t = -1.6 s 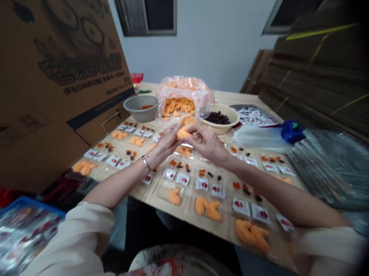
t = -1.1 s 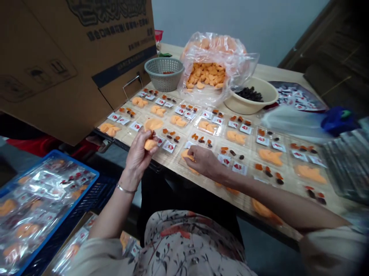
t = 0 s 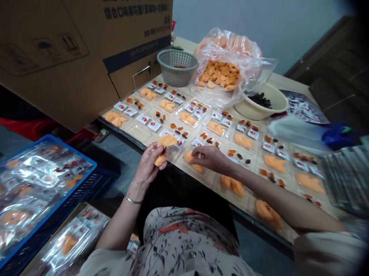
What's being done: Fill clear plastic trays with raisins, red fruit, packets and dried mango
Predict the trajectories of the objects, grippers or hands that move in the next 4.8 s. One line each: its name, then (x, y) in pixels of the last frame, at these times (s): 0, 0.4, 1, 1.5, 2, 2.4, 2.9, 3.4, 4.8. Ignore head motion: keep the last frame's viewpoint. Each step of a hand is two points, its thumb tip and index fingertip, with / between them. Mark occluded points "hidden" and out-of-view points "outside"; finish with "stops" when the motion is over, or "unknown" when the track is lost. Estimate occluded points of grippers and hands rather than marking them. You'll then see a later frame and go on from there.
orange mango piece: (189, 156) (194, 160) hidden hidden hidden (187, 164) stops
orange mango piece: (167, 140) (169, 140) (161, 143) (157, 152) stops
orange mango piece: (161, 160) (162, 160) (136, 170) (141, 165) (141, 147) (141, 141) (138, 135) (147, 136) (156, 146)
left hand: (165, 147)/(163, 149) (166, 148)/(164, 149) (137, 155)/(140, 153) (136, 150)/(145, 149) (130, 141)/(141, 141) (140, 142)/(138, 138) (136, 139)/(130, 134) (148, 138)/(146, 136) (133, 150)/(140, 149)
right hand: (190, 161)/(192, 158) (196, 161)/(192, 157) (165, 147)/(163, 145) (158, 156)/(156, 155) (139, 148)/(141, 143) (138, 139)/(147, 134) (141, 133)/(146, 129) (147, 133)/(152, 130) (156, 150)/(155, 142)

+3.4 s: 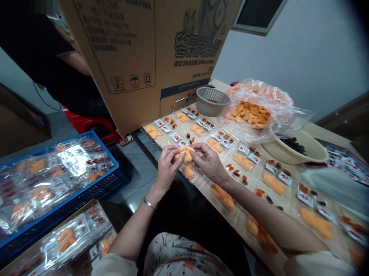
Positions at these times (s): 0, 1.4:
orange mango piece: (186, 153) (183, 164)
left hand: (185, 155)/(183, 153) (168, 162)/(171, 163)
right hand: (189, 151)/(190, 149) (183, 167)/(184, 160)

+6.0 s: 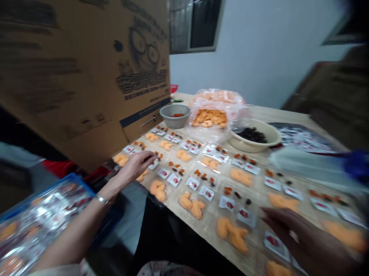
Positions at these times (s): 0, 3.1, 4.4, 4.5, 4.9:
left hand: (158, 158)/(158, 159) (185, 100)/(185, 102) (154, 162)/(155, 158) (152, 163)/(152, 160) (147, 163)/(149, 160)
right hand: (273, 226)/(265, 216) (245, 135)/(244, 141) (156, 165)/(162, 161) (154, 167)/(160, 163) (148, 165)/(152, 163)

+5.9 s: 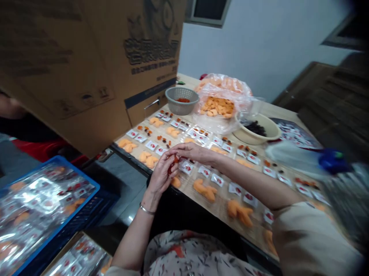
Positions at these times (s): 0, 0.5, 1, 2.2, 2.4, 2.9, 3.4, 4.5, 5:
handful of red dried fruit: (175, 162) (223, 211) (246, 231) (324, 234) (300, 222) (276, 203) (219, 143) hidden hidden
left hand: (176, 157)/(177, 153) (230, 209)/(222, 191) (252, 226)/(243, 213) unknown
right hand: (174, 152)/(169, 153) (238, 212)/(227, 203) (258, 224)/(247, 215) (348, 251)/(344, 240) (355, 245)/(348, 233) (327, 232)/(319, 229) (362, 255)/(346, 244) (325, 220)/(308, 213) unknown

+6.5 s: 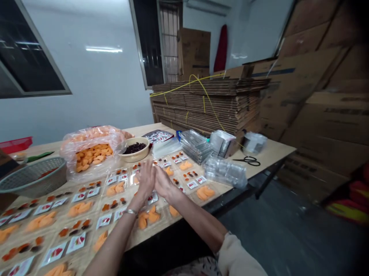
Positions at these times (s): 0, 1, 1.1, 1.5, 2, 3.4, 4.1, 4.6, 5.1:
clear plastic bag: hidden hidden hidden hidden hidden (164, 151) (146, 176) (150, 189) (147, 187)
left hand: (150, 166)/(152, 162) (146, 166)/(151, 157) (155, 169)/(154, 162) (149, 192)/(148, 188) (170, 195)/(168, 194) (141, 204)/(147, 202) (143, 185)/(147, 183) (158, 194)/(154, 201) (141, 193)/(144, 188)

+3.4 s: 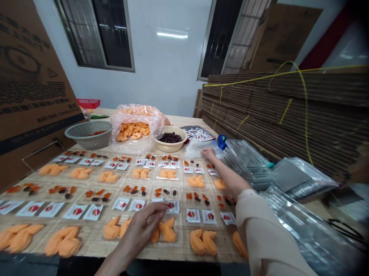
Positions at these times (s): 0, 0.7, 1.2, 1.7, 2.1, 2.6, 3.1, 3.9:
clear plastic bag: (199, 151) (177, 180) (178, 199) (175, 196) (177, 187) (193, 188) (200, 185) (204, 182)
clear tray filled with snacks: (234, 222) (234, 222) (234, 222) (234, 222) (234, 222) (234, 222) (243, 230) (269, 265)
left hand: (162, 212)/(168, 210) (171, 190)/(176, 188) (185, 211)/(177, 217) (167, 200)/(172, 195) (173, 198)/(178, 191) (191, 197)/(194, 193) (199, 195)/(200, 192) (212, 198)/(213, 201)
right hand: (199, 151)/(201, 152) (193, 182)/(191, 182) (193, 209)/(191, 210) (218, 243)/(218, 240) (273, 261)/(279, 257) (269, 255)/(268, 257) (281, 275)/(280, 274) outside

